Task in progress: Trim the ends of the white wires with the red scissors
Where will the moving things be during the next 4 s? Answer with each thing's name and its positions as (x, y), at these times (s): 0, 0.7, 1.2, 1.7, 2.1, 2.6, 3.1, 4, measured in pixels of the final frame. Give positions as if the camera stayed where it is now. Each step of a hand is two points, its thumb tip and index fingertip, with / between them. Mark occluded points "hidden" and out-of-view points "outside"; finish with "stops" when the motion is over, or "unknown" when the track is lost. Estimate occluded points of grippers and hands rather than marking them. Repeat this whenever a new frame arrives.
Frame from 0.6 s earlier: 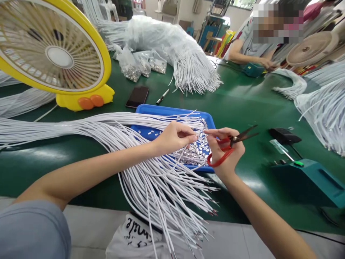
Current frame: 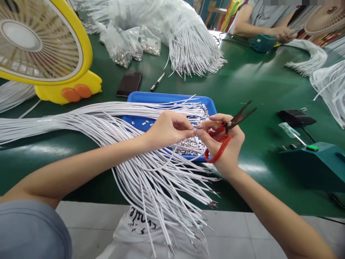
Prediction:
red-handled scissors: (225, 130) (207, 127) (202, 132) (201, 133) (203, 131) (232, 132) (226, 133) (223, 132)
single white wire: (173, 153) (173, 146) (169, 153) (168, 154) (169, 149) (174, 153) (176, 153) (173, 154)
left hand: (200, 133)/(193, 136) (191, 119)/(196, 123) (190, 121)/(196, 128) (190, 125)/(197, 130) (190, 118)/(192, 124) (199, 133)/(199, 136) (198, 132)/(197, 139) (197, 135)/(193, 136)
right hand: (196, 130)/(211, 120) (192, 129)/(195, 115) (191, 132)/(191, 122) (189, 136)/(189, 125) (192, 130)/(193, 125) (203, 127)/(214, 119) (199, 129)/(209, 121) (197, 130)/(206, 122)

